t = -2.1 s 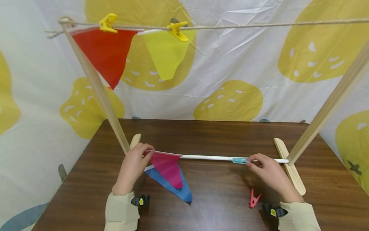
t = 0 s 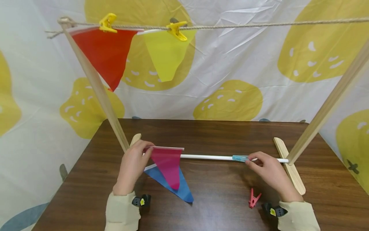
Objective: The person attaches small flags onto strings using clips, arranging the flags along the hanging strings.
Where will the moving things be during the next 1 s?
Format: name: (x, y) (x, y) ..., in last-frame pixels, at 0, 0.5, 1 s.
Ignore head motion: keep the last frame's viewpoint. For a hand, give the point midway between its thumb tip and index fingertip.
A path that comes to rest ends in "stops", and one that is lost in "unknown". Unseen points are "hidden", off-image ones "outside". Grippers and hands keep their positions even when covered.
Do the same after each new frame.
light blue clothespin: (240, 158) (241, 154) (244, 151)

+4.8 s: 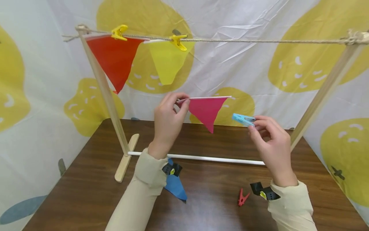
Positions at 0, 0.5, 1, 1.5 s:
pink triangular flag: (208, 110) (210, 107) (217, 105) (221, 95)
light blue clothespin: (243, 119) (244, 110) (243, 99) (241, 87)
left hand: (190, 100) (192, 94) (193, 88) (198, 79)
right hand: (248, 127) (250, 118) (251, 108) (251, 96)

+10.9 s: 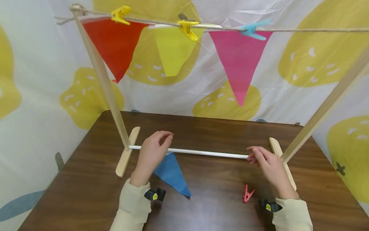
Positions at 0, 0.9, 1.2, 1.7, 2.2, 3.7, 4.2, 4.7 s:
left hand: (175, 135) (166, 141) (171, 142) (170, 149) (169, 153) (154, 161) (156, 156) (156, 157)
right hand: (249, 148) (243, 157) (245, 156) (247, 162) (247, 166) (244, 179) (245, 177) (246, 175)

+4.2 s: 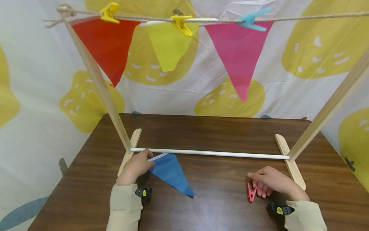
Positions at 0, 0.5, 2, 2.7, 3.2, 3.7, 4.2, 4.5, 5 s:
blue triangular flag: (171, 172) (171, 171) (169, 170) (168, 170) (167, 174) (167, 173) (167, 178) stops
red clothespin: (251, 192) (252, 188) (250, 180) (245, 177) stops

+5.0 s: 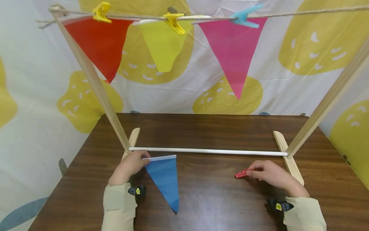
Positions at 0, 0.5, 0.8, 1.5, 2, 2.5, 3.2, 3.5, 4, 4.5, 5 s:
blue triangular flag: (165, 176) (165, 175) (164, 176) (161, 176) (167, 175) (161, 173) (174, 160) (178, 157) stops
red clothespin: (242, 174) (241, 174) (241, 174) (243, 162) (244, 159) (244, 158) stops
left hand: (155, 157) (154, 154) (154, 152) (155, 151) (156, 151) (154, 150) (154, 141) (157, 139) (159, 139) stops
right hand: (246, 170) (245, 172) (245, 169) (247, 160) (247, 159) stops

